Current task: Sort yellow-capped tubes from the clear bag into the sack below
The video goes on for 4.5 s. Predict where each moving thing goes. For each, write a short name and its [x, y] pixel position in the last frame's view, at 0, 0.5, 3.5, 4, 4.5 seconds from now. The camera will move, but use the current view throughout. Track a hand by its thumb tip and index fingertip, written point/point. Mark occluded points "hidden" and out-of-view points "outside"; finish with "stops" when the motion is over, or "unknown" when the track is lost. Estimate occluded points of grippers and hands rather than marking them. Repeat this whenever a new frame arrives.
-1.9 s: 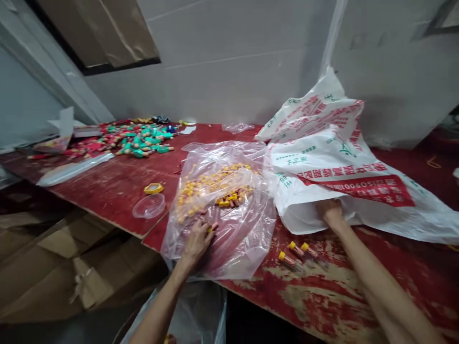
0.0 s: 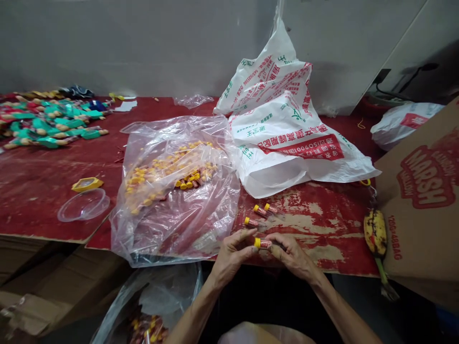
yellow-capped tube: [264, 244] [263, 252] [274, 200] stops
yellow-capped tube: hidden hidden hidden [257, 227] [265, 240]
left hand: [259, 247]/[261, 235] [252, 229]/[261, 227] unknown
right hand: [268, 245]/[261, 243] [261, 254]/[260, 259] [277, 183]/[275, 180] [287, 230]/[284, 211] [270, 244]/[271, 238]

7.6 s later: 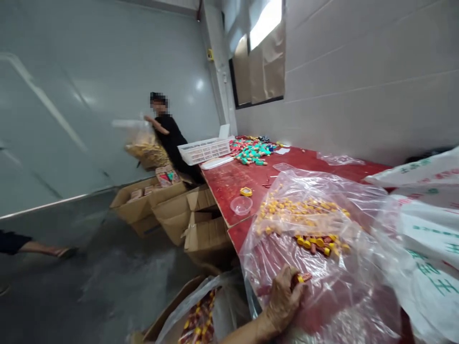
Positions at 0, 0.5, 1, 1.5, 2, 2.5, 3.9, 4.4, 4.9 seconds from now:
yellow-capped tube: [304, 278] [299, 283] [356, 342] outside outside hidden [338, 328] [336, 325] [335, 325]
left hand: [300, 284]/[302, 281] [297, 290]/[307, 289] outside/[345, 326] outside outside outside outside/[333, 308] outside/[338, 328] [328, 313]/[334, 303]

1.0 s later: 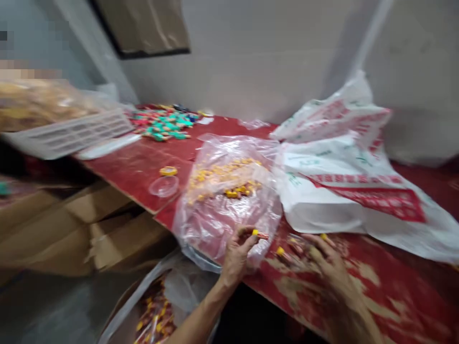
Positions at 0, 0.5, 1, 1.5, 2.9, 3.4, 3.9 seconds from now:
yellow-capped tube: [260, 235] [287, 257] [296, 273] hidden [259, 238] [257, 236] [255, 236]
left hand: [259, 236]/[256, 231] [282, 255]/[281, 250] [289, 271]/[294, 268] [277, 268]/[284, 265] [263, 245]/[256, 229] [261, 246]/[258, 237] [250, 232]/[254, 225]

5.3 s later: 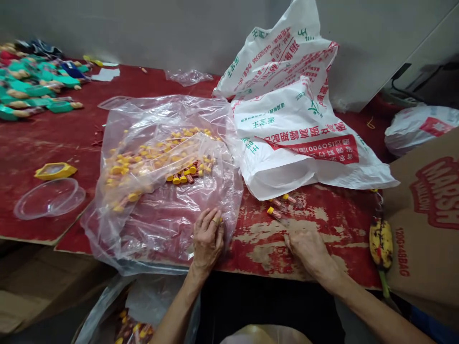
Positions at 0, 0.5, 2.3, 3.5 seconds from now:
yellow-capped tube: [277, 215] [277, 215] [242, 227] hidden
right hand: [292, 237]/[292, 243] [242, 229]/[236, 226] [231, 227]/[225, 227] [297, 229]/[299, 235]

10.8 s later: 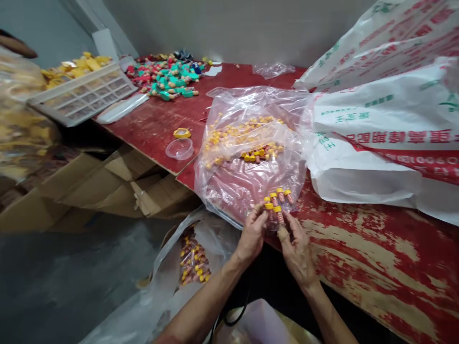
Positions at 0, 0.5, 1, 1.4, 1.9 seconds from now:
small bunch of yellow-capped tubes: [273, 213] [206, 221] [190, 256] hidden hidden
left hand: [270, 210]/[269, 201] [214, 218]/[213, 213] [201, 246]/[197, 252] [235, 220]/[232, 211] [272, 219]/[262, 205]
right hand: [283, 226]/[282, 211] [270, 239]/[262, 230] [275, 226]/[271, 217] [265, 214]/[272, 198] [271, 217]/[275, 206]

